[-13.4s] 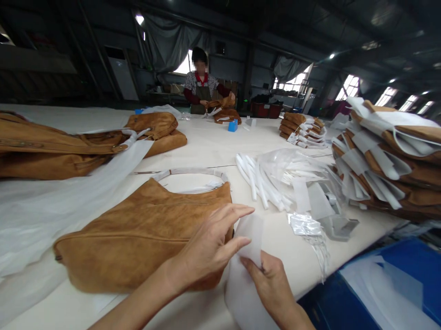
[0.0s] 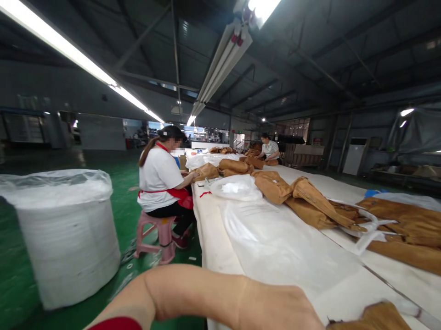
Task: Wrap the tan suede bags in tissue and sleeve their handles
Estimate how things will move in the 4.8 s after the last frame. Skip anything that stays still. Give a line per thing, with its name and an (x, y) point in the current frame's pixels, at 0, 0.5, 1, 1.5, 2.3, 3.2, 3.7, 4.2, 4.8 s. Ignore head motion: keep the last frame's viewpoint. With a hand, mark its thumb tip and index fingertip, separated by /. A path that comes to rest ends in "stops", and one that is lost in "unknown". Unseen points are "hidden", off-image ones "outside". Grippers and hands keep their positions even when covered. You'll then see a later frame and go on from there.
tan suede bag: (372, 321) (372, 321) (372, 321) (372, 321) outside outside outside outside outside

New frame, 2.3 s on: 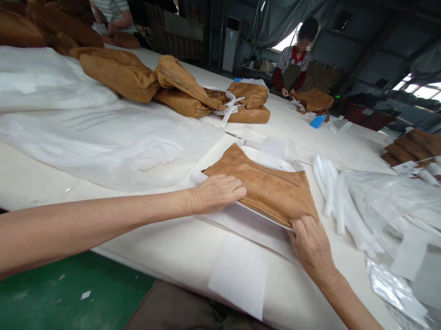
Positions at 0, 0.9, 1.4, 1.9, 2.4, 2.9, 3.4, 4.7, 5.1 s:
tan suede bag: (265, 188) (259, 192) (256, 187) (254, 187) (258, 190) (261, 183) (258, 184) (251, 194) (247, 190)
wide white tissue sheet: (248, 226) (257, 226) (301, 227) (289, 240) (289, 240) (289, 240) (289, 240) hidden hidden
white foam tube: hidden hidden hidden (327, 176) outside (266, 232) (268, 221) hidden hidden
right hand: (291, 220)/(291, 230) (289, 238)/(273, 227) (300, 243)/(288, 231) (327, 187)/(324, 187) (410, 250)/(410, 254) (240, 224)/(237, 234) (220, 197)/(209, 198) (281, 148)/(284, 153) (276, 138)/(276, 142)

